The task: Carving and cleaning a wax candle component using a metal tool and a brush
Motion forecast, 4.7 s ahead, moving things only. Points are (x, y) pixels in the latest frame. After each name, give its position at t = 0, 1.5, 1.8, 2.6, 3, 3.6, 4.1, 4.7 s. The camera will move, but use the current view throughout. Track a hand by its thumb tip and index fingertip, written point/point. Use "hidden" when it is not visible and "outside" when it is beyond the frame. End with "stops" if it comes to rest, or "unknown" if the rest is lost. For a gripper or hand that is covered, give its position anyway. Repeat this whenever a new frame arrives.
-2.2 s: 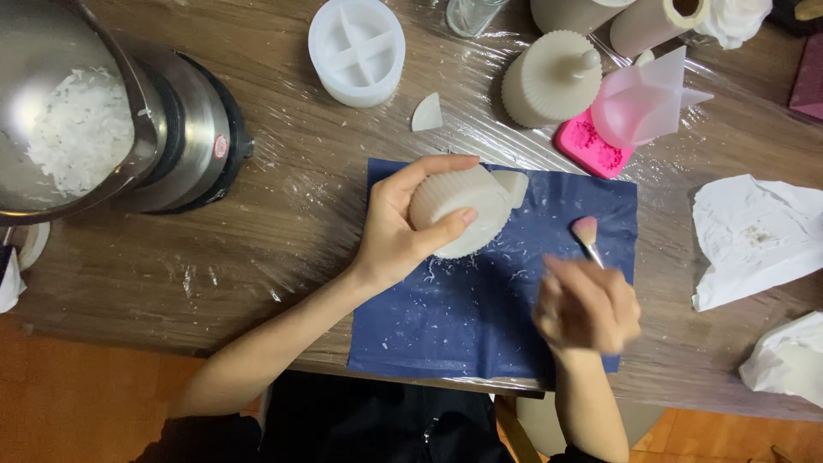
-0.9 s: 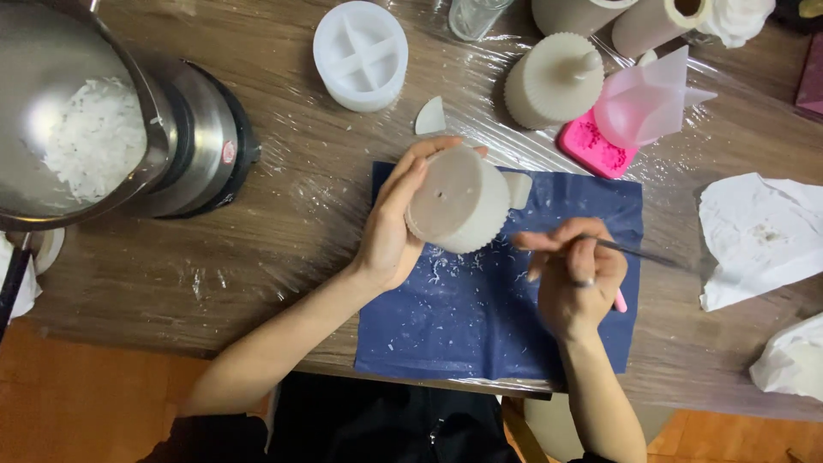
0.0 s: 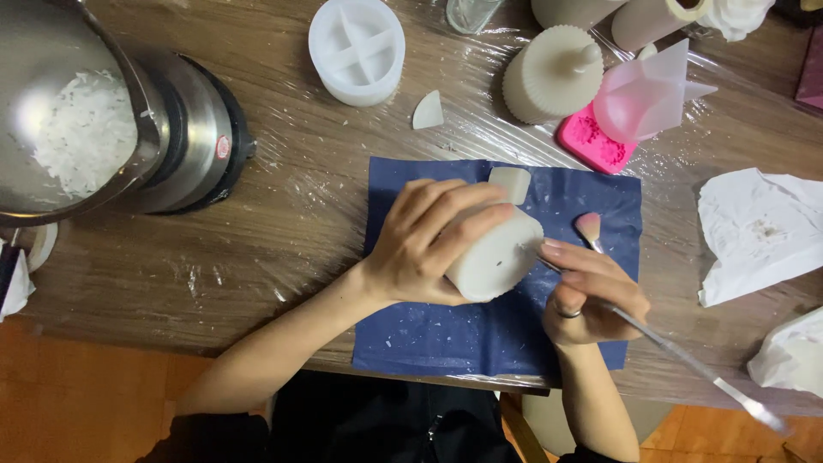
white ribbed wax cup: (491, 251) (480, 232) (477, 238) (469, 214) (472, 217) (480, 214) (489, 209) (489, 215)
long metal carving tool: (649, 333) (624, 308) (600, 308) (463, 265) (462, 269) (466, 267) (474, 264) (470, 257)
left hand: (506, 278)/(505, 207) (499, 251)/(492, 187) (492, 274)/(474, 190) (476, 259)/(482, 175) (464, 203)/(498, 177) (462, 199)/(505, 175) (477, 189)/(509, 174) (490, 231)/(511, 178)
right hand: (570, 298)/(571, 277) (567, 293)/(563, 287) (682, 338)/(609, 289) (467, 277)/(458, 274) (467, 280)/(458, 273) (467, 278)/(451, 273) (471, 271)/(456, 289) (467, 266)/(452, 280)

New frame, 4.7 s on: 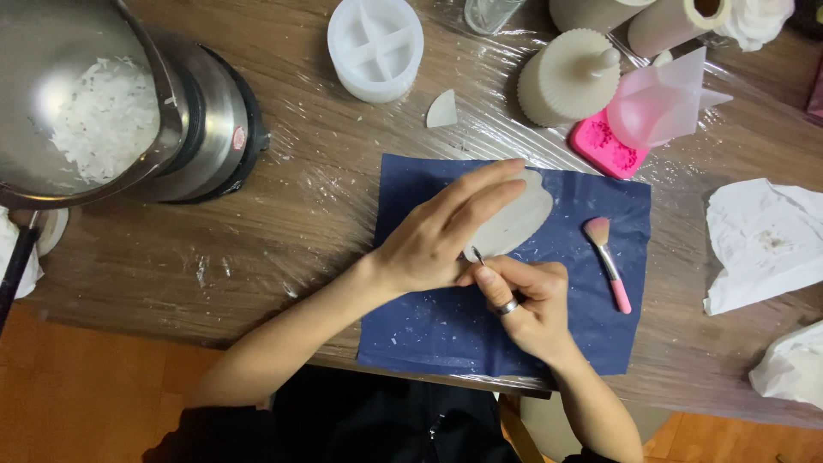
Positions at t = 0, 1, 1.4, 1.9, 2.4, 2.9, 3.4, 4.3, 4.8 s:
white ribbed wax cup: (504, 219) (486, 239) (506, 225) (501, 232) (501, 219) (456, 217) (472, 228) (490, 218) (517, 275)
long metal carving tool: (481, 260) (555, 286) (550, 283) (549, 272) (550, 271) (542, 296) (559, 301) (573, 317) (625, 273)
left hand: (504, 235)/(529, 183) (455, 189)/(479, 116) (486, 235)/(497, 170) (505, 252)/(490, 201) (472, 203)/(488, 163) (417, 154)/(508, 169) (427, 176)/(506, 181) (511, 243)/(503, 189) (526, 330)/(521, 256)
right hand: (478, 268)/(462, 283) (551, 297)/(541, 221) (524, 249)/(528, 233) (519, 249)/(520, 240) (480, 284)/(527, 239) (564, 272)/(537, 225) (565, 246)/(538, 266) (553, 221)/(540, 217) (612, 199)/(559, 175)

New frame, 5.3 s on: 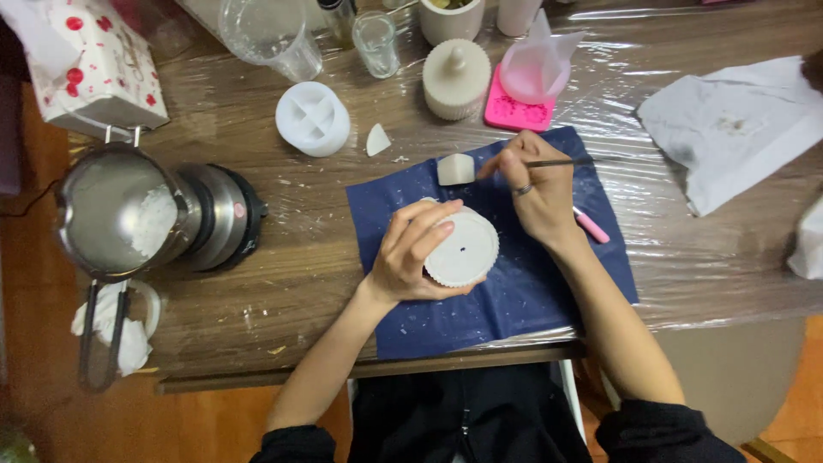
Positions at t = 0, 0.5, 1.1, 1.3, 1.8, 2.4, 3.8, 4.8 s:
white ribbed wax cup: (458, 246) (470, 244) (288, 180) (313, 184) (366, 223) (457, 303) (442, 238) (445, 223)
long metal carving tool: (547, 163) (605, 212) (477, 229) (447, 282) (495, 244) (491, 175) (465, 159) (569, 145)
dark blue cloth mat: (494, 250) (494, 250) (494, 250) (494, 250) (494, 250) (487, 239) (459, 212) (445, 207)
left hand: (483, 278)/(457, 227) (492, 265)/(483, 209) (307, 201)/(246, 163) (343, 212)/(276, 160) (405, 263)/(347, 186) (481, 330)/(461, 273) (467, 264)/(450, 209) (467, 247)/(441, 201)
right hand: (500, 155)/(477, 174) (547, 195)/(529, 203) (447, 235)/(451, 231) (427, 279)/(439, 278) (460, 176)/(461, 207) (477, 156)/(482, 161) (478, 135)/(455, 116) (510, 157)/(502, 186)

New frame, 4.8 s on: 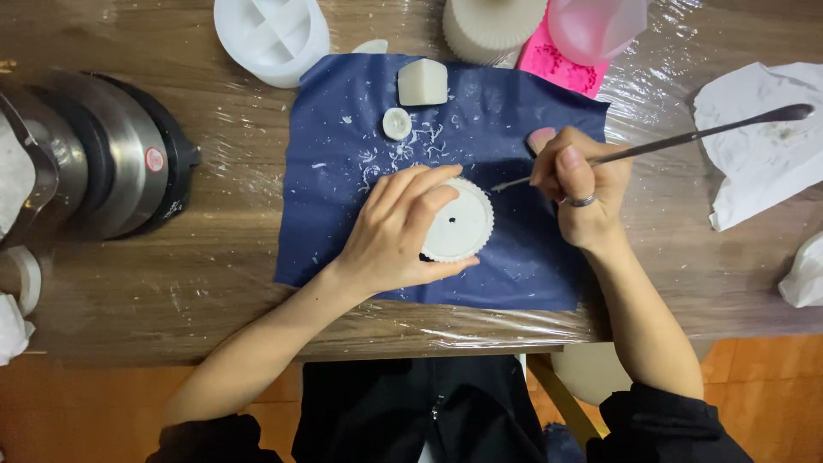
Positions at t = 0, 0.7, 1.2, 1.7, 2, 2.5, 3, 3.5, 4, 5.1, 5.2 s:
long metal carving tool: (643, 148) (588, 253) (593, 250) (583, 241) (561, 242) (599, 226) (599, 197) (561, 231) (571, 222) (568, 242) (555, 238)
left hand: (475, 251)/(456, 194) (479, 258)/(465, 177) (475, 255)/(459, 180) (474, 257)/(451, 177) (475, 260)/(457, 175) (476, 256)/(456, 183) (476, 260)/(446, 185) (477, 259)/(450, 185) (477, 259)/(450, 185) (478, 260)/(448, 186) (480, 272)/(449, 176)
right hand: (560, 149)/(532, 180) (502, 220)/(496, 220) (519, 211)/(515, 229) (490, 201)/(490, 218) (474, 205)/(491, 224) (511, 189)/(515, 216) (521, 174)/(506, 202) (476, 198)/(493, 222) (487, 194)/(498, 214) (480, 205)/(497, 228) (474, 203)/(496, 224)

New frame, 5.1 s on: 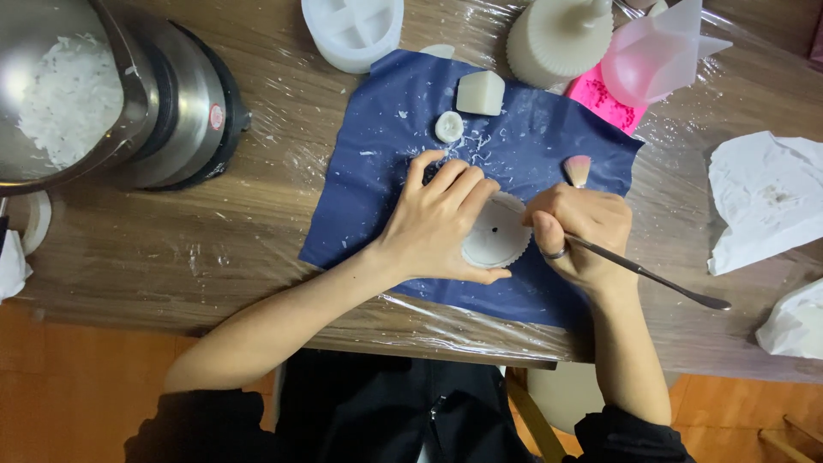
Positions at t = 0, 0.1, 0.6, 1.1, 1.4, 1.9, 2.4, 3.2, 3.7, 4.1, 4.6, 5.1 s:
long metal carving tool: (615, 258) (603, 253) (642, 232) (655, 253) (611, 251) (632, 223) (641, 225) (608, 251) (597, 257) (643, 220) (627, 246) (603, 252)
left hand: (510, 266)/(495, 191) (510, 277)/(499, 182) (497, 253)/(499, 190) (499, 264)/(499, 190) (505, 277)/(502, 188) (498, 266)/(504, 191) (500, 264)/(503, 191) (498, 268)/(500, 194) (498, 271)/(498, 195) (500, 262)/(496, 193) (494, 269)/(489, 189) (496, 271)/(491, 188)
right hand: (538, 212)/(541, 238) (534, 210)/(541, 233) (572, 192)/(567, 225) (568, 210)/(554, 231) (528, 217)/(536, 229) (543, 189)/(541, 216) (565, 188)/(579, 233) (529, 214)/(534, 228) (519, 213)/(528, 232) (573, 184)/(564, 221) (568, 207)/(539, 228) (544, 209)/(531, 228)

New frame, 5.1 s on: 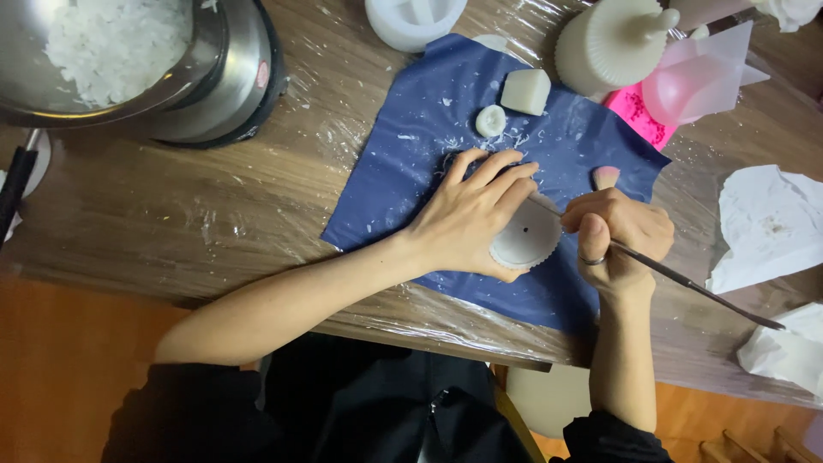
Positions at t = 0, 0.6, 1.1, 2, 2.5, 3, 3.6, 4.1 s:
long metal carving tool: (649, 262) (681, 242) (681, 249) (690, 229) (683, 245) (696, 255) (666, 263) (676, 266)
left hand: (521, 271)/(529, 188) (524, 264)/(525, 191) (518, 261)/(522, 193) (522, 269)/(519, 186) (521, 270)/(524, 184) (532, 292)/(556, 173) (520, 254)/(538, 186) (526, 248)/(537, 188)
right hand: (597, 213)/(570, 232) (619, 194)/(596, 231) (637, 204)/(602, 239) (636, 194)/(590, 223) (667, 217)/(649, 251) (640, 213)/(587, 222) (607, 220)/(582, 229) (621, 209)/(592, 237)

